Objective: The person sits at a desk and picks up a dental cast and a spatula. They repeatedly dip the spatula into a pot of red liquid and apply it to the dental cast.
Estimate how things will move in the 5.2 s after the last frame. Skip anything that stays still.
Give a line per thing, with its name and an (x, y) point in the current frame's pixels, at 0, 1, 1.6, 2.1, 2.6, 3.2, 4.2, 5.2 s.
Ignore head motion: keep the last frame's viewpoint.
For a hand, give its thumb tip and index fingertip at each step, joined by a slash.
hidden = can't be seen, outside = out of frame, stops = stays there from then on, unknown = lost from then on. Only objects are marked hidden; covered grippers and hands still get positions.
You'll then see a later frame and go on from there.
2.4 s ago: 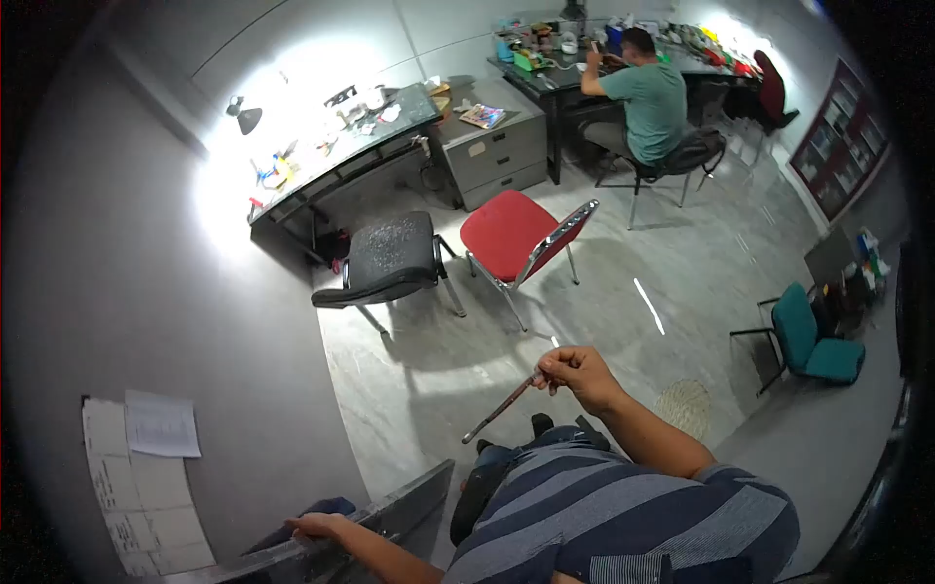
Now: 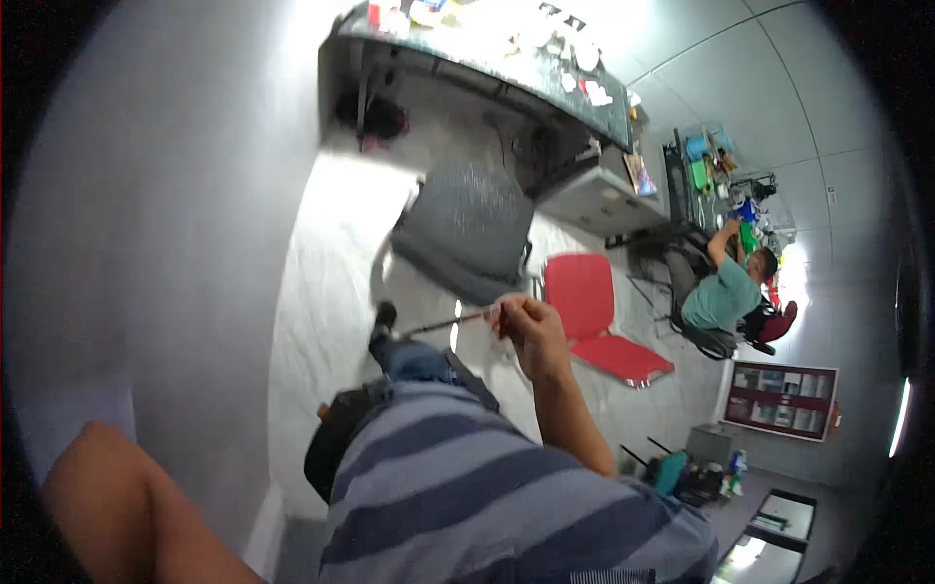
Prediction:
wooden-handled metal spatula: (457, 320) (437, 31) (517, 23) (518, 13) (545, 46) (549, 66) (595, 91) (579, 97)
right hand: (510, 282)/(499, 287) (470, 35)/(462, 37) (547, 19)/(535, 22) (545, 4)/(535, 3) (555, 36)/(549, 36) (563, 64)/(555, 61) (585, 87)/(587, 89) (569, 99)/(579, 97)

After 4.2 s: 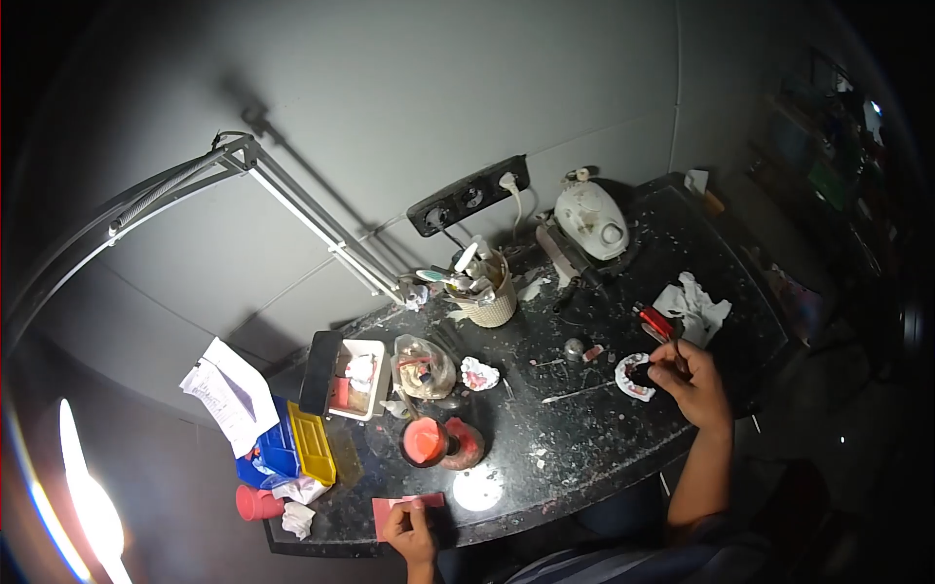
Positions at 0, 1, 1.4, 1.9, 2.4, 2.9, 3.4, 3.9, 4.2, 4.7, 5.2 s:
wooden-handled metal spatula: (676, 352) (651, 385) (559, 499) (502, 387) (486, 408) (502, 394) (494, 409) (486, 415) (506, 411) (503, 415) (479, 461)
white horseshoe dental cast with teeth and red wax: (633, 377) (634, 377) (518, 507) (386, 499) (359, 461) (370, 465) (377, 473) (407, 474) (413, 478) (422, 485) (429, 501)
left hand: (414, 500)/(423, 511) (412, 508)/(423, 518) (440, 531)/(488, 500) (395, 528)/(367, 483) (380, 475)/(338, 454) (391, 479)/(350, 460) (402, 486)/(356, 468) (427, 489)/(391, 463) (430, 497)/(399, 466) (438, 505)/(407, 473) (442, 514)/(403, 477)
right hand: (651, 371)/(657, 362) (637, 412)/(651, 386) (550, 509)/(540, 489) (511, 371)/(495, 376) (489, 411)/(483, 395) (505, 390)/(497, 381) (496, 412)/(489, 400) (488, 419)/(481, 406) (513, 408)/(505, 400) (506, 415)/(499, 407) (483, 465)/(475, 453)

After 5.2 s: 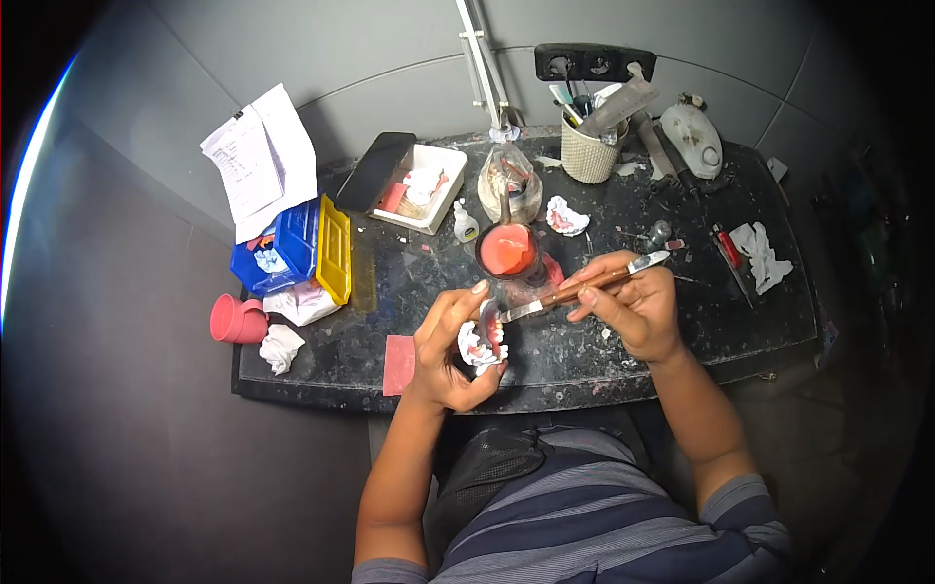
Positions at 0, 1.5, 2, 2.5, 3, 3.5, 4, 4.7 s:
wooden-handled metal spatula: (584, 286) (619, 252) (577, 310) (583, 311) (585, 313) (584, 311) (611, 264) (574, 310)
left hand: (500, 355)/(481, 283) (505, 360)/(449, 275) (503, 359)/(453, 279) (501, 356)/(454, 279) (502, 353)/(455, 276) (501, 353)/(457, 272) (491, 354)/(429, 267) (499, 356)/(427, 269)
right hand: (588, 291)/(583, 274) (619, 256)/(617, 239) (572, 322)/(569, 302) (574, 325)/(572, 305) (578, 326)/(575, 306) (577, 320)/(576, 301) (605, 271)/(605, 251) (565, 323)/(567, 301)

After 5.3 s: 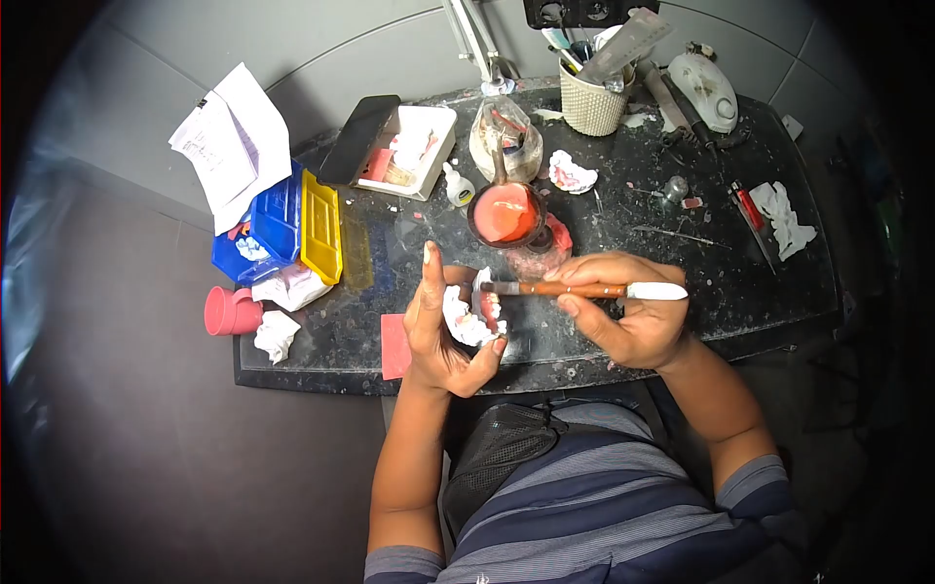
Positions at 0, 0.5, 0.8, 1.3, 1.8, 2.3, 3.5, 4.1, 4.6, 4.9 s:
wooden-handled metal spatula: (584, 289) (622, 244) (626, 237) (598, 277) (597, 279) (618, 233) (595, 273) (590, 276) (591, 274) (590, 284)
right hand: (575, 297)/(576, 272) (612, 258)/(615, 231) (621, 249)/(625, 220) (590, 289)/(587, 268) (589, 288)/(587, 266) (621, 240)/(617, 218) (592, 285)/(591, 261) (589, 286)/(586, 263) (585, 289)/(583, 265) (581, 296)/(579, 271)

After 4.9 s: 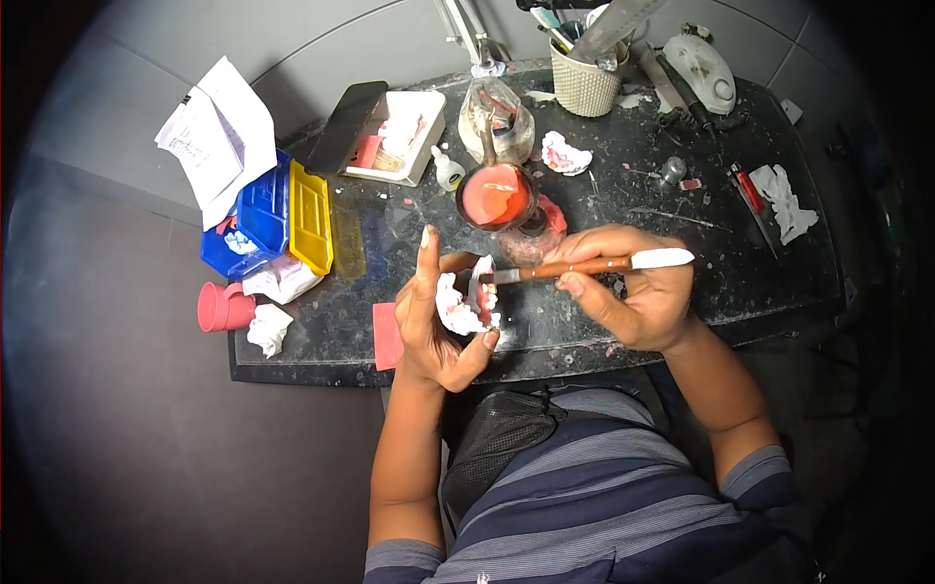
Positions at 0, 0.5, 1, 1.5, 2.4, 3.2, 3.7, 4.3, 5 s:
wooden-handled metal spatula: (586, 267) (588, 271) (633, 204) (597, 252) (580, 266) (621, 213) (591, 266) (587, 267) (583, 266)
left hand: (505, 333)/(415, 226) (494, 326)/(424, 230) (502, 327)/(397, 230) (501, 328)/(398, 229) (502, 323)/(408, 227) (499, 320)/(401, 229) (489, 314)/(416, 228) (490, 317)/(427, 229) (492, 319)/(439, 229)
right hand: (576, 280)/(573, 253) (575, 284)/(575, 259) (629, 214)/(629, 187) (594, 264)/(589, 234) (573, 281)/(569, 256) (616, 223)/(614, 197) (586, 281)/(583, 251) (574, 284)/(573, 259) (569, 280)/(569, 256)

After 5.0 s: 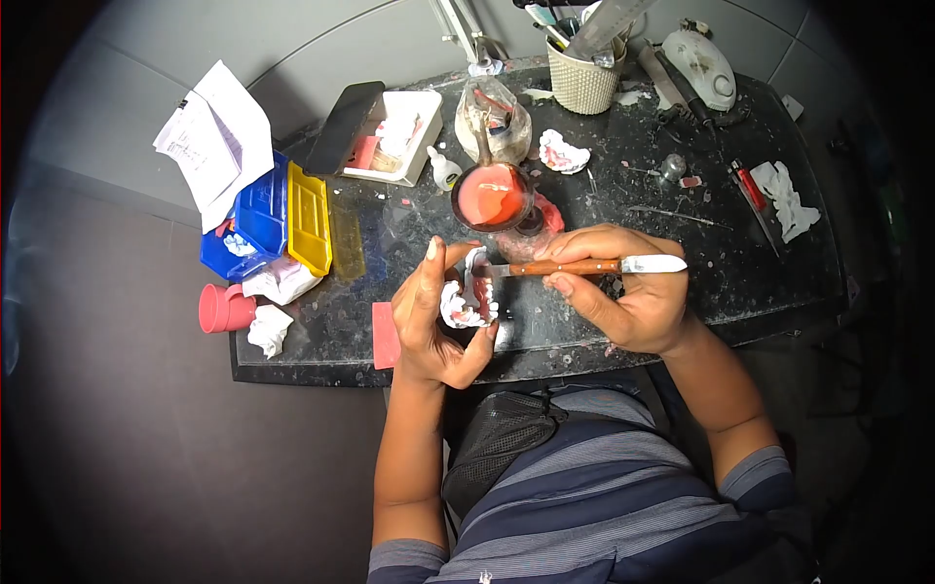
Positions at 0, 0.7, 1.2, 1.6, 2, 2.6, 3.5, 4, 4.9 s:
wooden-handled metal spatula: (579, 267) (612, 226) (587, 274) (586, 273) (582, 272) (586, 265) (590, 278) (649, 204) (615, 213)
left hand: (489, 320)/(433, 231) (490, 314)/(413, 228) (489, 313)/(412, 227) (488, 316)/(424, 232) (494, 314)/(424, 229) (492, 321)/(428, 228) (498, 316)/(414, 228) (492, 313)/(404, 230) (490, 312)/(402, 228)
right hand: (565, 281)/(564, 257) (610, 239)/(607, 208) (575, 289)/(574, 264) (571, 285)/(566, 263) (567, 285)/(566, 261) (572, 277)/(572, 253) (581, 289)/(579, 266) (643, 212)/(643, 192) (612, 225)/(609, 201)

